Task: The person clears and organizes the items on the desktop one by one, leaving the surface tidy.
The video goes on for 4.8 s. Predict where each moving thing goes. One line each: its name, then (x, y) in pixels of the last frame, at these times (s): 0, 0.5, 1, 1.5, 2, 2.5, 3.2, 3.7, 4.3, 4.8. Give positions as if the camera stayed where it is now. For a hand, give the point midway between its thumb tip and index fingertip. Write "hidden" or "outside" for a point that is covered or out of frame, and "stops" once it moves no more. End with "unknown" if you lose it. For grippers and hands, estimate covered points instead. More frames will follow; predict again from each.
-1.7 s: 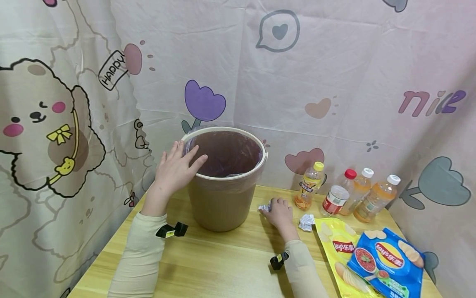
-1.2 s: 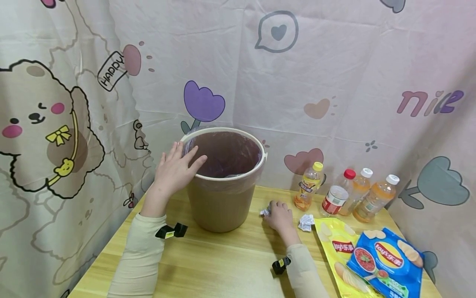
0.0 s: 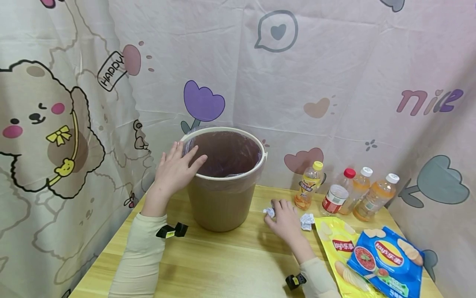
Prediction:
crumpled white paper ball: (269, 212) (271, 210) (275, 202) (278, 191) (278, 180) (268, 166) (253, 153) (245, 150) (238, 149) (237, 149)
right hand: (265, 210) (266, 207) (271, 198) (273, 186) (273, 175) (264, 161) (247, 146) (239, 145) (232, 144) (231, 143)

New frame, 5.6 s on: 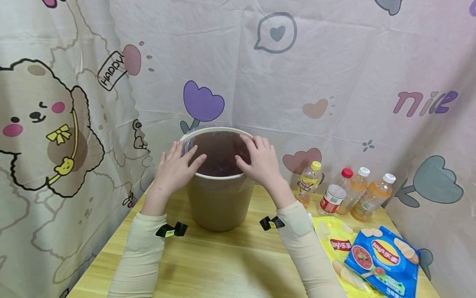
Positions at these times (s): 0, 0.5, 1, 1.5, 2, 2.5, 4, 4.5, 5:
crumpled white paper ball: hidden hidden hidden hidden hidden (303, 220) (301, 219) (299, 218) (296, 213)
right hand: (234, 146) (244, 154) (258, 165) (272, 181) (287, 199) (295, 215) (299, 221) (297, 219) (293, 213)

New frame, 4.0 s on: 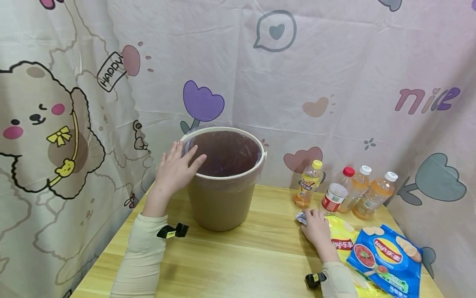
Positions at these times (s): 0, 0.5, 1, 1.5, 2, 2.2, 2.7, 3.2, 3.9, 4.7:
crumpled white paper ball: (302, 219) (300, 217) (297, 212) (293, 204) (286, 196) (284, 192) (280, 181) (280, 172) (275, 160) (260, 151)
right hand: (300, 221) (298, 218) (294, 213) (290, 206) (283, 197) (281, 193) (277, 181) (277, 172) (271, 158) (255, 148)

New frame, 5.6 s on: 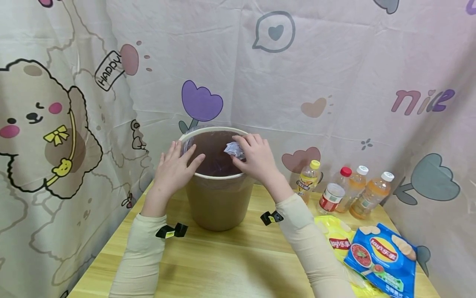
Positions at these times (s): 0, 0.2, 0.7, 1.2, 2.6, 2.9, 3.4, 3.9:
right hand: (228, 147) (225, 147) (223, 145) (223, 142) (264, 162) (281, 181) (314, 213) (345, 243)

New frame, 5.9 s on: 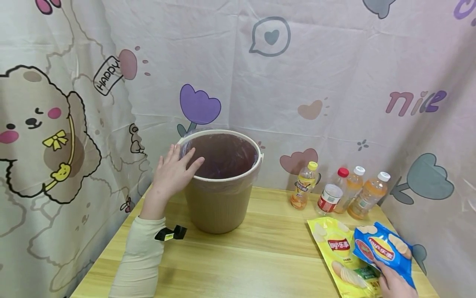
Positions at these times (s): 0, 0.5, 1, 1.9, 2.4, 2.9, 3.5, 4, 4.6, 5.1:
blue Lay's chip bag: hidden hidden hidden (363, 230) (345, 221) (327, 207) (314, 190) (305, 174) (282, 165) (262, 167)

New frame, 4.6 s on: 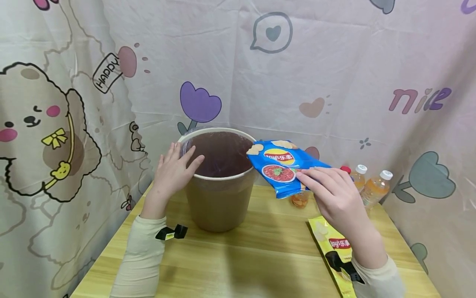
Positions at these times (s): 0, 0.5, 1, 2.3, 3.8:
blue Lay's chip bag: (284, 166) (265, 168) (254, 170) (232, 165) hidden
right hand: (300, 182) (279, 182) (274, 173) (253, 171) (262, 189)

